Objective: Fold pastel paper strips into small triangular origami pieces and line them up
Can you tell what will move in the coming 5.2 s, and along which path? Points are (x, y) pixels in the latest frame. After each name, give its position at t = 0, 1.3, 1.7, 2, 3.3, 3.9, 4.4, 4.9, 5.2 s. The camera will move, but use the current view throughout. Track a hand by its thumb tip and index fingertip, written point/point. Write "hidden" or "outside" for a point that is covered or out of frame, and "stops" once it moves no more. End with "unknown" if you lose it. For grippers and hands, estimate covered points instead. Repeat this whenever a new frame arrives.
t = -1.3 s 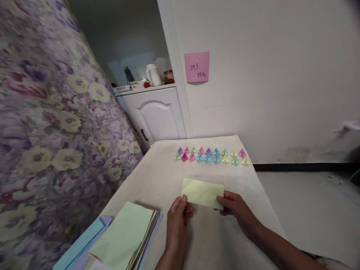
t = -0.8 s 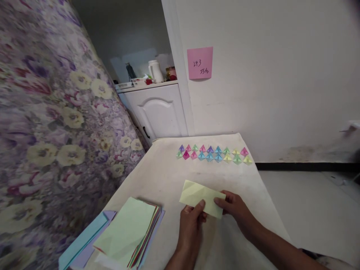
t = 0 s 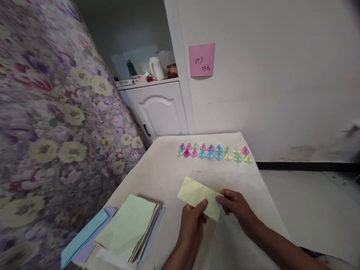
left hand: (206, 200)/(209, 204) (203, 200)/(202, 198) (203, 200)/(204, 200) (207, 202)/(210, 203) (205, 201)/(213, 205) (209, 204)/(213, 207) (207, 203)/(211, 206) (208, 203)/(210, 207) (217, 210)/(218, 218)
right hand: (217, 196)/(223, 205) (221, 209)/(209, 192) (219, 202)/(210, 190) (216, 203)/(212, 189) (216, 201)/(221, 206) (218, 202)/(225, 205) (218, 198)/(219, 191) (218, 205)/(216, 195) (216, 207)/(222, 209)

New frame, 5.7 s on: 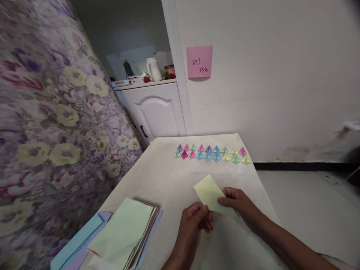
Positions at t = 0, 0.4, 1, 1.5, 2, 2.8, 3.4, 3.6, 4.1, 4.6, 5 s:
pale yellow origami paper: (211, 195) (211, 195) (207, 199) (208, 200) (209, 202) (207, 211) (207, 216) (209, 213) (212, 214) stops
left hand: (208, 205)/(210, 216) (207, 204)/(213, 212) (211, 208)/(214, 212) (210, 207)/(212, 210) (206, 205)/(209, 207) (198, 198)/(203, 196) (197, 199)/(200, 205) (198, 200)/(200, 195) (207, 207)/(207, 205) (210, 206)/(214, 207) (211, 206)/(217, 209)
right hand: (220, 199)/(225, 203) (218, 201)/(224, 205) (216, 204)/(224, 209) (215, 205)/(223, 209) (215, 206)/(222, 211) (214, 207)/(223, 212) (213, 211)/(222, 216) (214, 209)/(223, 213) (214, 208)/(222, 213) (217, 208)/(221, 210) (218, 208)/(222, 211)

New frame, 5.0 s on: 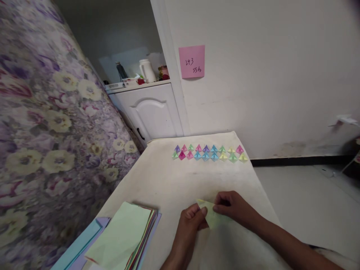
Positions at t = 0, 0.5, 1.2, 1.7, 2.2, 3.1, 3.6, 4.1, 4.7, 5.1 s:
pale yellow origami paper: (211, 214) (212, 220) (213, 213) (210, 214) (207, 205) (202, 207) (202, 208) (203, 208) stops
left hand: (208, 207)/(214, 209) (198, 203)/(203, 211) (216, 217)/(218, 217) (219, 220)/(221, 221) (211, 211)/(211, 208) (209, 210)/(208, 204) (209, 211)/(209, 204) (210, 211)/(210, 205) (211, 212)/(210, 207) (212, 211)/(212, 209)
right hand: (215, 209)/(219, 212) (217, 213)/(221, 216) (218, 210)/(221, 212) (219, 212)/(220, 213) (220, 207)/(218, 204) (220, 205)/(213, 206) (220, 207)/(210, 207) (219, 208)/(213, 208) (219, 211)/(214, 209) (219, 207)/(216, 210)

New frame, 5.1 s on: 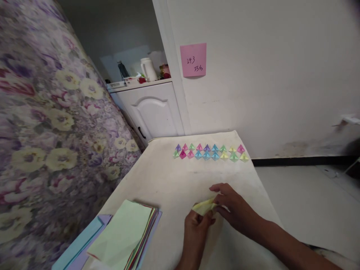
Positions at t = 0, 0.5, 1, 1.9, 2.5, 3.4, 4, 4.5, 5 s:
pale yellow origami paper: (205, 206) (208, 215) (212, 213) (207, 213) (207, 225) (213, 224) (210, 224) (207, 220) (209, 210)
left hand: (212, 210)/(212, 208) (205, 204)/(215, 218) (212, 214)/(214, 229) (200, 219)/(203, 218) (203, 220)/(211, 219) (205, 215)/(211, 214) (204, 217)/(211, 210) (201, 214)/(206, 208) (209, 227)/(211, 201)
right hand: (219, 206)/(217, 209) (218, 208)/(217, 214) (217, 212)/(213, 219) (218, 211)/(217, 219) (218, 221)/(210, 225) (215, 212)/(210, 204) (221, 216)/(211, 215) (217, 215)/(210, 213) (216, 210)/(212, 204)

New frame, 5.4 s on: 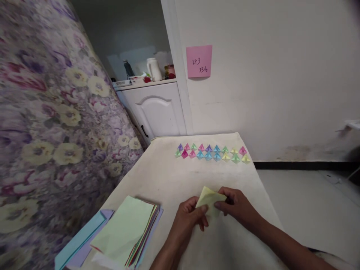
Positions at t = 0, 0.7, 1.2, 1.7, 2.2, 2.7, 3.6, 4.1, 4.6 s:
pale yellow origami paper: (210, 202) (217, 212) (216, 212) (218, 215) (215, 213) (217, 216) (207, 205) (211, 206) (213, 199)
left hand: (209, 208)/(210, 207) (209, 205)/(211, 221) (218, 214)/(220, 215) (221, 219)/(222, 220) (218, 217)/(220, 218) (220, 220)/(222, 221) (209, 208)/(212, 209) (206, 203)/(207, 213) (217, 212)/(216, 216)
right hand: (216, 204)/(218, 204) (216, 202)/(217, 205) (216, 200)/(220, 203) (218, 196)/(223, 203) (217, 201)/(218, 202) (217, 198)/(223, 204) (211, 210)/(215, 211) (213, 213)/(213, 205) (216, 207)/(215, 201)

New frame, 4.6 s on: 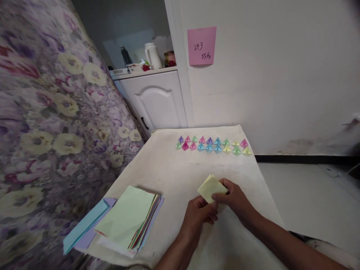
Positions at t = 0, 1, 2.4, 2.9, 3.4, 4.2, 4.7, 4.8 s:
pale yellow origami paper: (212, 189) (212, 197) (207, 190) stops
left hand: (216, 201)/(215, 206) (216, 203)/(218, 204) (206, 194)/(207, 199) (200, 199)/(197, 188) (201, 198)/(198, 188) (202, 201)/(206, 197) stops
right hand: (215, 197)/(215, 191) (215, 195)/(215, 195) (209, 200)/(206, 201) (209, 198)/(210, 199) (209, 198)/(209, 198) (208, 199)/(206, 197) stops

